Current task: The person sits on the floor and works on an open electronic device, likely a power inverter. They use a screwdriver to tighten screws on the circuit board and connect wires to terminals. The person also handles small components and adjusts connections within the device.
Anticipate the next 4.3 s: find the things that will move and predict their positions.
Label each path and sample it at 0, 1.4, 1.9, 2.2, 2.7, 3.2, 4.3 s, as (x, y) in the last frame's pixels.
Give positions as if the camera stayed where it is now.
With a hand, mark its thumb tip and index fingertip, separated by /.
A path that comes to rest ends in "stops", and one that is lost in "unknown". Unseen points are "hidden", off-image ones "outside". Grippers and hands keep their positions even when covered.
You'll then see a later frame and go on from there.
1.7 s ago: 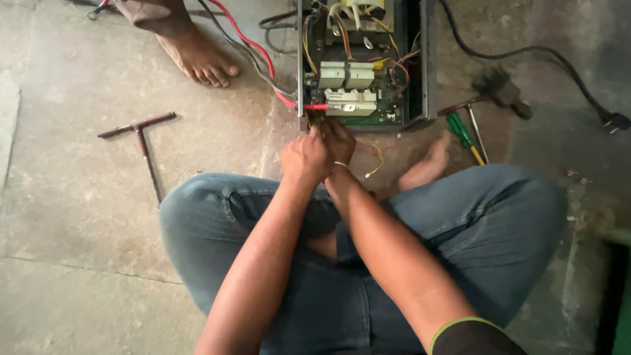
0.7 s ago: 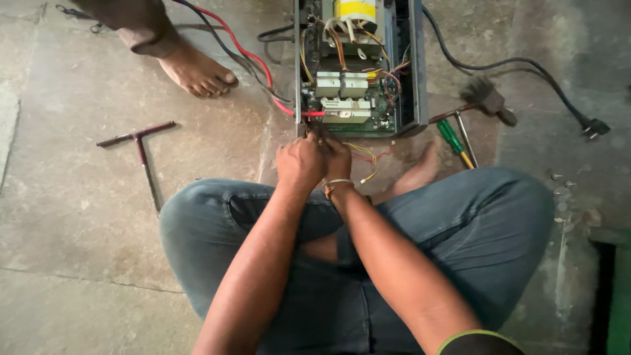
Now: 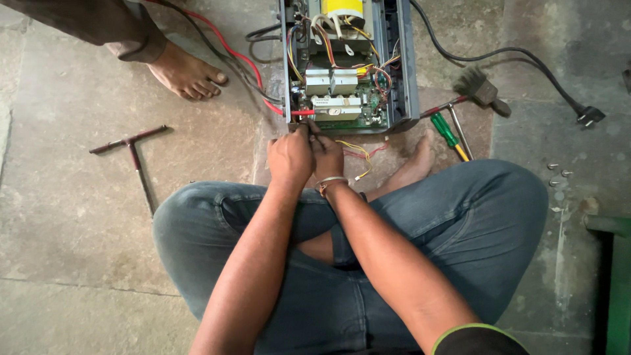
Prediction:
right hand: (313, 139)/(307, 140) (309, 142)/(308, 134) (311, 141)/(307, 138) (307, 140)/(305, 138) (305, 141)/(304, 138) (306, 141)/(306, 136) (306, 143)/(305, 127)

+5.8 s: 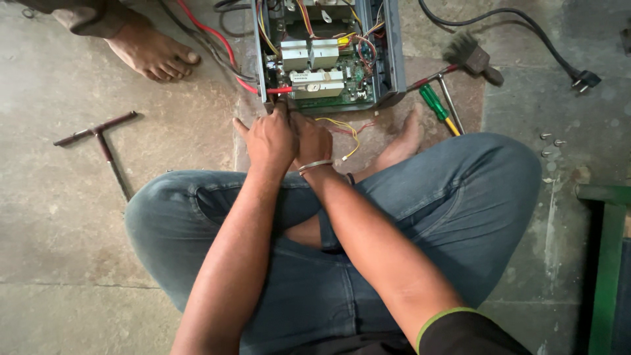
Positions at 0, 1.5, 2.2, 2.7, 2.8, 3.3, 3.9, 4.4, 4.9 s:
left hand: (284, 119)/(282, 115) (278, 116)/(283, 111) (283, 116)/(283, 108) (282, 117)/(282, 102) (280, 119)/(281, 99) (287, 117)/(283, 101) (287, 119)/(282, 104) (289, 117)/(284, 97) (290, 118)/(285, 104)
right hand: (287, 120)/(288, 113) (294, 113)/(290, 105) (290, 112)/(287, 103) (292, 116)/(286, 95) (292, 119)/(286, 95) (290, 128)/(287, 96) (282, 132)/(284, 102) (279, 134)/(282, 107) (277, 133)/(280, 111)

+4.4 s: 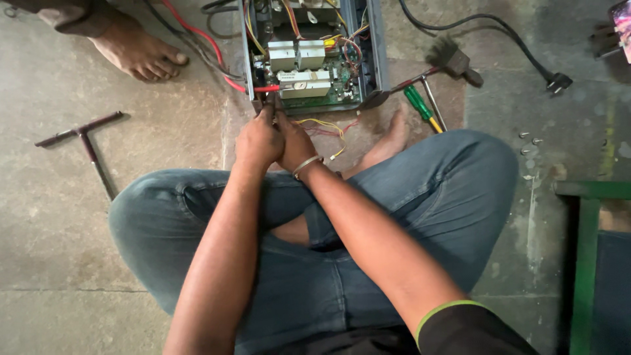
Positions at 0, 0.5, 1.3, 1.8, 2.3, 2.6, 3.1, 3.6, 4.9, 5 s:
left hand: (277, 119)/(272, 100) (278, 120)/(273, 107) (276, 119)/(271, 105) (252, 118)/(243, 95) (260, 111)/(244, 98) (271, 110)/(249, 100) (274, 94)/(252, 87) (280, 102)/(259, 92) stops
right hand: (268, 136)/(271, 109) (266, 135)/(268, 113) (265, 133)/(272, 115) (267, 130)/(265, 115) (269, 131)/(267, 110) (274, 128)/(273, 117) (280, 113)/(280, 108) (298, 113)/(299, 111) (289, 184)/(293, 162) (288, 185)/(292, 163)

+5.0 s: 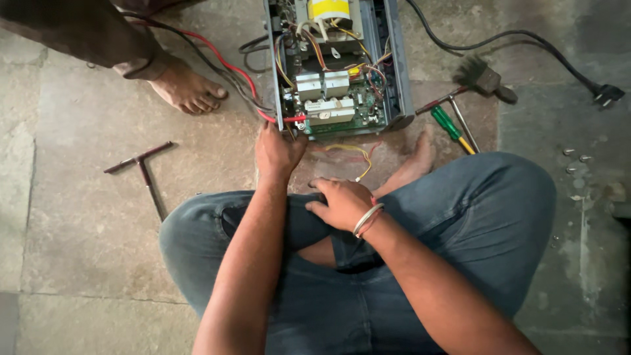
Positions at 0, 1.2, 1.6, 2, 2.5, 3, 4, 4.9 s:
right hand: (310, 207)/(314, 185) (307, 211)/(310, 187) (307, 212)/(310, 188) (307, 212)/(309, 188) (306, 211)/(310, 187) (306, 211)/(309, 187) (325, 199)/(329, 177) (534, 257)/(535, 251)

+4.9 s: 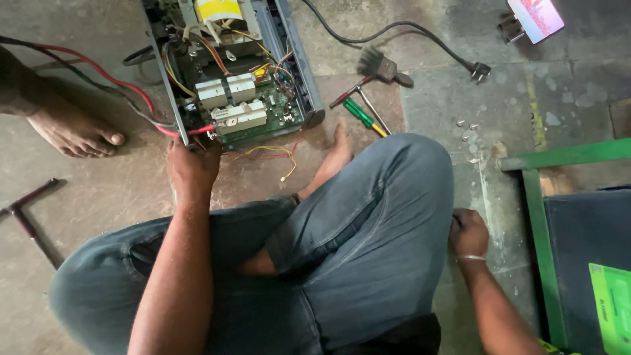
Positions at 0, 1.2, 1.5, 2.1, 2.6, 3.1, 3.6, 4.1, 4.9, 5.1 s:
right hand: (454, 219)/(454, 213) (442, 157)/(445, 162) (442, 170)/(445, 168) (452, 172)/(452, 170) (450, 169)/(452, 162) (453, 175)/(453, 173) (454, 178)/(453, 175) (456, 178)/(456, 170) (458, 180)/(458, 176) (461, 179)/(460, 174)

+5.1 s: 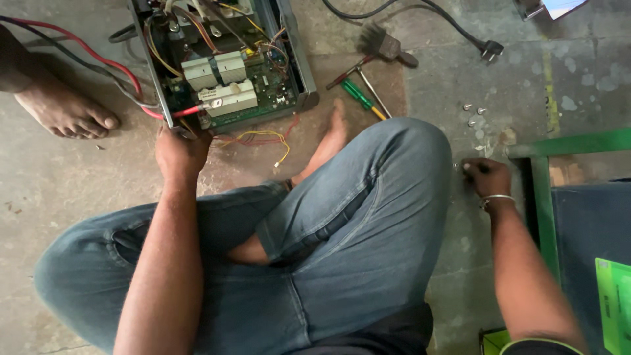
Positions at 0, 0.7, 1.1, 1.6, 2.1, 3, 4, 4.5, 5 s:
small silver screw: (481, 110) (481, 110) (481, 110) (481, 110) (479, 110) (265, 111) (258, 115) stops
tiny metal washer: (466, 167) hidden hidden hidden (261, 174) (259, 116) hidden hidden hidden
left hand: (209, 130)/(194, 116) (208, 128)/(189, 116) (224, 153)/(193, 153) (300, 164)/(330, 177) (265, 155)/(275, 152) (249, 120)/(263, 124) (239, 120)/(253, 119) (239, 119)/(256, 123) (245, 121)/(257, 118)
right hand: (465, 167)/(465, 163) (453, 203)/(454, 193) (458, 194)/(460, 186) (303, 206)/(298, 192) (479, 106)/(485, 98) (268, 113)/(253, 98) (250, 124)/(245, 110) (251, 124)/(239, 113) (253, 121)/(238, 111)

